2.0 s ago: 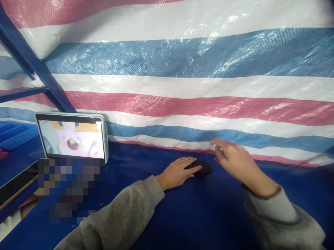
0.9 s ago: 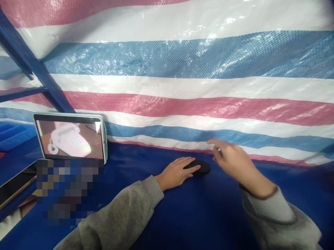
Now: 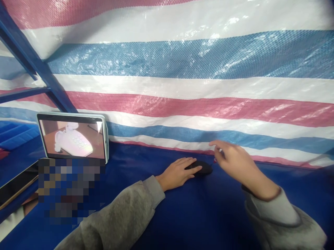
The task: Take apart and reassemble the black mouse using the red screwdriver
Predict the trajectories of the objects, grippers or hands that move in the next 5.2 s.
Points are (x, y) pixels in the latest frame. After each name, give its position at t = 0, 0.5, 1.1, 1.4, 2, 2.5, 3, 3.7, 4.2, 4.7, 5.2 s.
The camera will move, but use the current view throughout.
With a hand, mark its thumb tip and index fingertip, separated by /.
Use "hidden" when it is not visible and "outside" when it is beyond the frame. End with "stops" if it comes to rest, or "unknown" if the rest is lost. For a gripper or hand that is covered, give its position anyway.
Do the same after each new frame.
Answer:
right hand: (217, 150)/(209, 145) (218, 150)/(210, 145) (217, 150)/(212, 145) (217, 150)/(212, 145) (221, 149)/(215, 142) (217, 150)/(211, 147) stops

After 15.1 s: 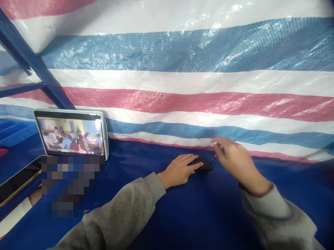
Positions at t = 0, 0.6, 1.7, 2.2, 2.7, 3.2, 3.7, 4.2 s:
red screwdriver: (218, 151) (219, 151) (196, 183) (189, 185) stops
black mouse body: (201, 165) hidden (195, 160) (195, 162) (194, 166) stops
right hand: (218, 146)/(211, 143) (219, 145)/(212, 141) (202, 183)/(193, 182) (199, 169)/(195, 161) (195, 172)/(193, 157) (195, 172)/(195, 158) (201, 161)/(201, 152) (204, 160)/(200, 151)

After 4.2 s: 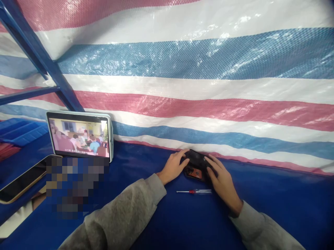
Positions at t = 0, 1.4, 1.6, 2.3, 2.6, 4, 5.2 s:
green and brown circuit board: (195, 173) (199, 167) (199, 166) (200, 165) stops
left hand: (189, 160)/(190, 150) (196, 169)/(197, 162) (196, 168)/(197, 161) (196, 169)/(198, 159) (196, 169)/(199, 159) (196, 170)/(200, 159) (193, 166)/(196, 156)
right hand: (208, 166)/(205, 157) (201, 173)/(202, 160) (203, 172)/(204, 161) (205, 171)/(206, 159) (205, 170)/(207, 160) (206, 170)/(205, 164) (206, 170)/(207, 160)

